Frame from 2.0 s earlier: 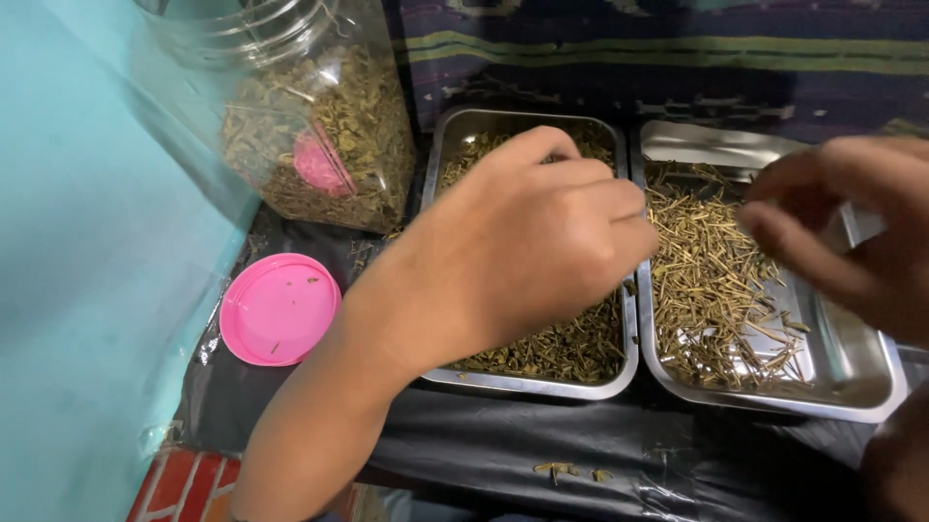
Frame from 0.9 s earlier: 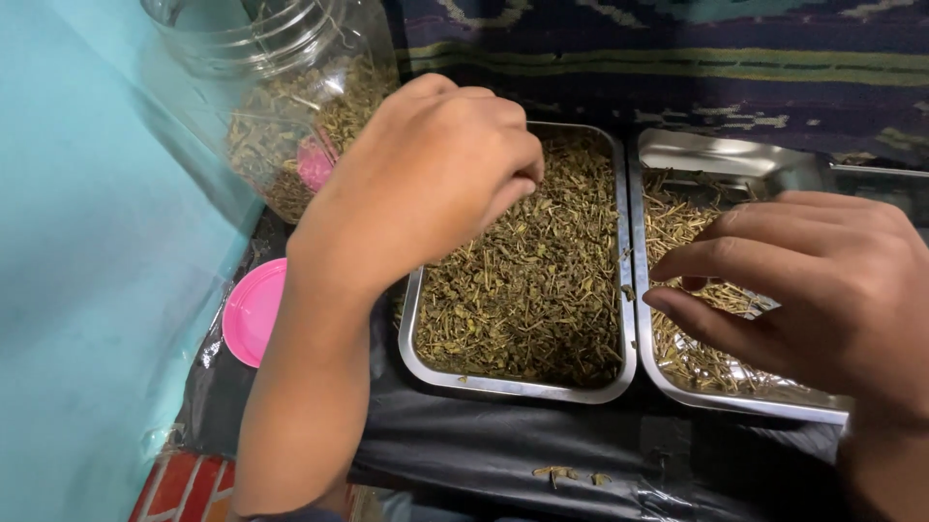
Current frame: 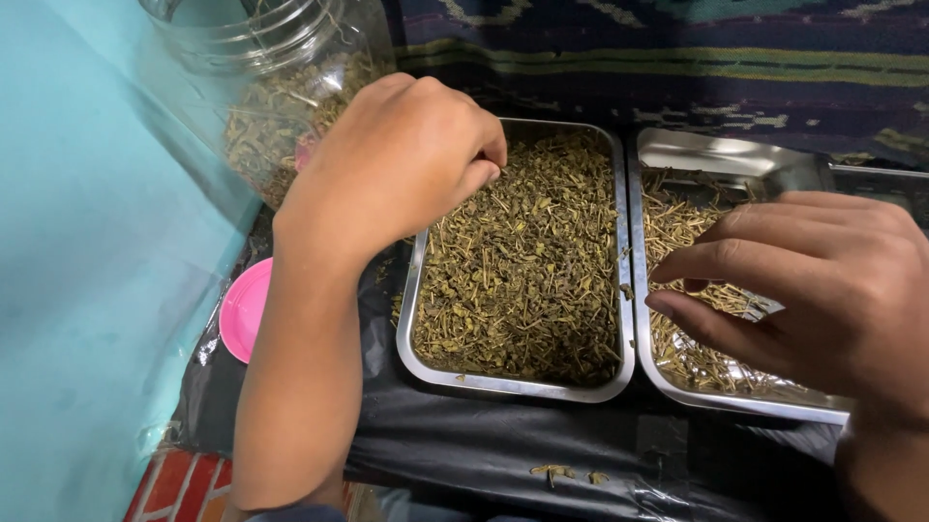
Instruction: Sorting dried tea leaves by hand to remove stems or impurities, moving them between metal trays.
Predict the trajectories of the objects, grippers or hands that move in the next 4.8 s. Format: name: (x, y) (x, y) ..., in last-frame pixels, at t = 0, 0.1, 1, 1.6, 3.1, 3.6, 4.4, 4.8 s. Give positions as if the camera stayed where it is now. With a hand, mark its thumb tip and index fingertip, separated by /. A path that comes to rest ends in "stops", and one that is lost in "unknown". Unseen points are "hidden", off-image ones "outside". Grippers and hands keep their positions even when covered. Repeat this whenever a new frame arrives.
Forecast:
left hand: (482, 161)/(490, 170) (489, 162)/(493, 177) (510, 174)/(505, 185) (509, 176)/(501, 181) (628, 259)/(631, 245) (650, 222)/(643, 230) (685, 235)/(706, 210) (666, 186)/(640, 200)
right hand: (640, 301)/(661, 279) (642, 303)/(662, 281) (636, 317)/(659, 295) (669, 321)/(682, 293) (617, 302)/(646, 266) (628, 247)/(651, 219) (684, 246)/(682, 286) (688, 263)/(632, 230)

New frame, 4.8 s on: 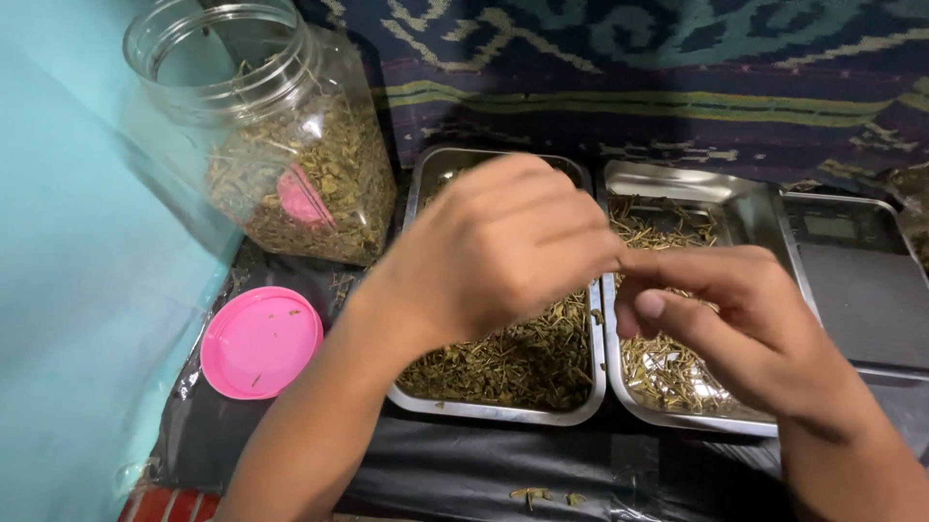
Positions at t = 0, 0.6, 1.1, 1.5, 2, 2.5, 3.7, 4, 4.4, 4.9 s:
dried tea sprig with thin stem: hidden hidden hidden hidden (513, 309) (562, 247) (560, 236) (558, 226) (620, 227) hidden
left hand: (615, 232)/(593, 244) (229, 34)/(229, 39) (326, 41)/(295, 21) (447, 243)/(446, 163) (456, 251)/(486, 179) (534, 295)/(501, 267) (539, 253)/(503, 246) (529, 261)/(511, 233) (532, 271)/(511, 240) (523, 283)/(537, 243)
right hand: (642, 298)/(593, 266) (644, 302)/(636, 263) (589, 312)/(593, 268) (537, 360)/(519, 294) (525, 316)/(526, 302) (556, 267)/(541, 261) (559, 250)/(528, 249) (567, 238)/(539, 229) (629, 244)/(621, 235) (726, 218)/(747, 184)

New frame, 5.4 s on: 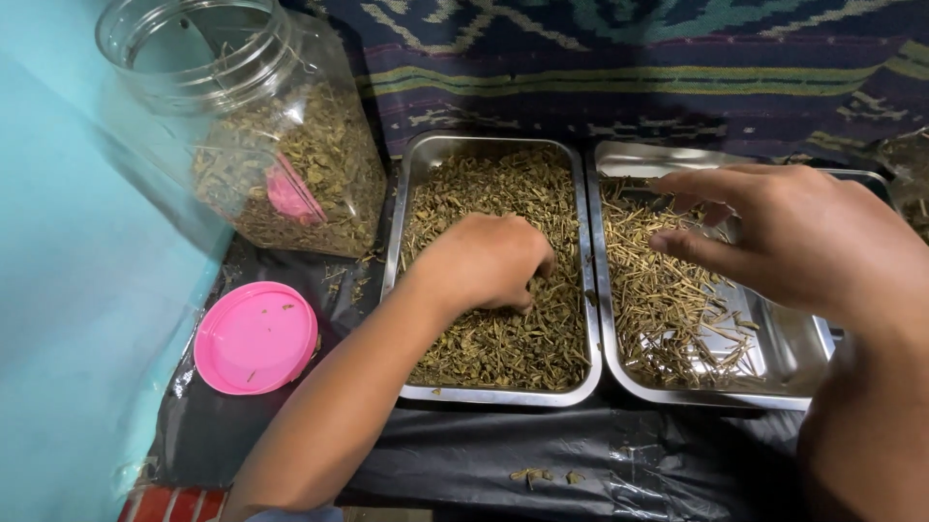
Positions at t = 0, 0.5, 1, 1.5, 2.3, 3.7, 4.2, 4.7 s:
pinch of dried tea leaves: hidden (538, 245) (578, 258) (579, 236) (557, 201) outside hidden hidden
left hand: (521, 304)/(534, 276) (537, 263)/(531, 255) (572, 273)/(558, 269) (576, 247)/(585, 237) (574, 214)/(575, 207) (175, 1)/(192, 26) (186, 3)/(174, 54) (375, 71)/(356, 31)
right hand: (656, 244)/(661, 182) (648, 259)/(645, 200) (584, 276)/(599, 252) (614, 258)/(625, 258) (583, 263)/(585, 255) (564, 307)/(559, 259) (573, 300)/(566, 252) (563, 311)/(558, 264)

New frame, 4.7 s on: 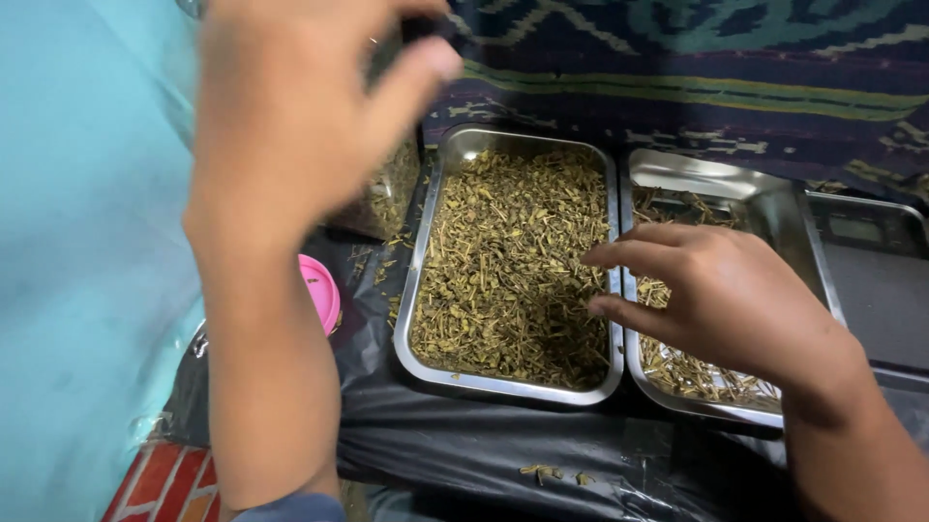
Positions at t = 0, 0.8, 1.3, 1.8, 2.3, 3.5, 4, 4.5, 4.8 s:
small dark dried tea leaf: (617, 302) (617, 302) (617, 302) (617, 302) (617, 302) (617, 302) (615, 302) (604, 276) (597, 259)
left hand: (446, 48)/(433, 7) (531, 257)/(525, 202) (532, 253)/(534, 191) (539, 262)/(518, 246) (541, 261)/(526, 237) (532, 241)/(530, 195) (528, 235)/(530, 182) (556, 277)/(557, 234) (597, 287)/(570, 273)
right hand: (592, 311)/(590, 265) (535, 310)/(549, 303) (716, 241)/(731, 214) (641, 275)/(626, 249) (610, 259)/(591, 250) (711, 254)/(698, 217) (624, 308)/(635, 301) (622, 290)/(617, 290) (616, 255)/(620, 255)

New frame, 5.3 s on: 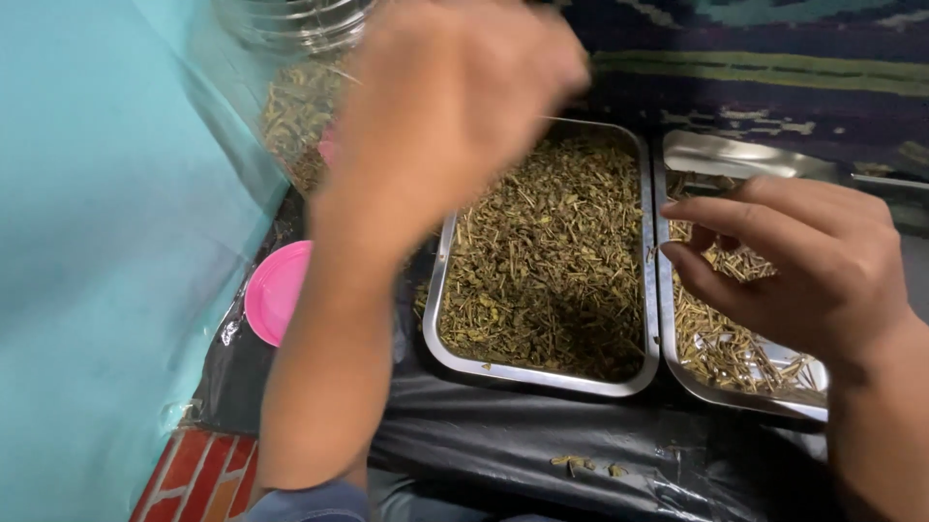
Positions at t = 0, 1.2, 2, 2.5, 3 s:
left hand: (564, 52)/(530, 116) (575, 48)/(509, 27) (593, 264)/(577, 208) (617, 261)/(558, 262) (614, 252)/(564, 260)
right hand: (668, 240)/(668, 212) (622, 303)/(595, 254) (594, 267)/(610, 258) (610, 258)/(618, 242) (607, 261)/(622, 249)

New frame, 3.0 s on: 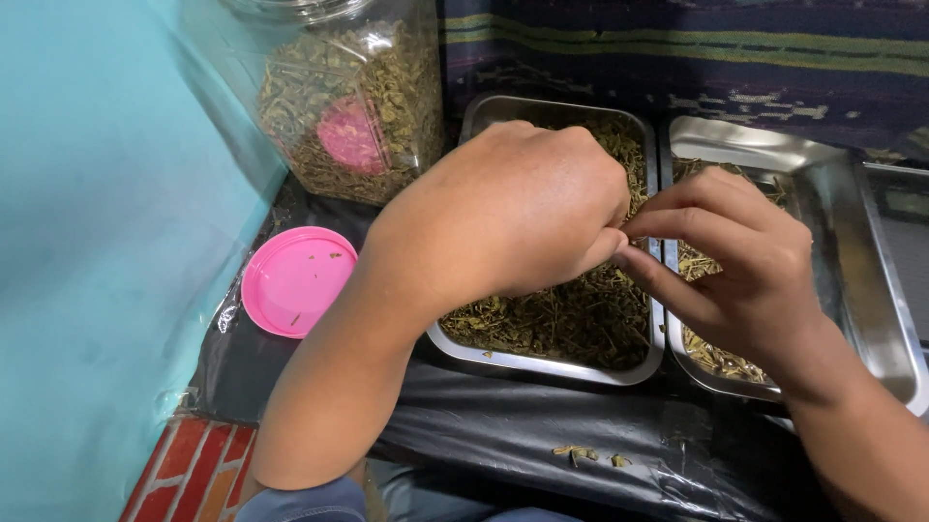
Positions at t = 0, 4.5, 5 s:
right hand: (611, 247)/(627, 235) (585, 292)/(590, 279) (593, 297)/(595, 276)

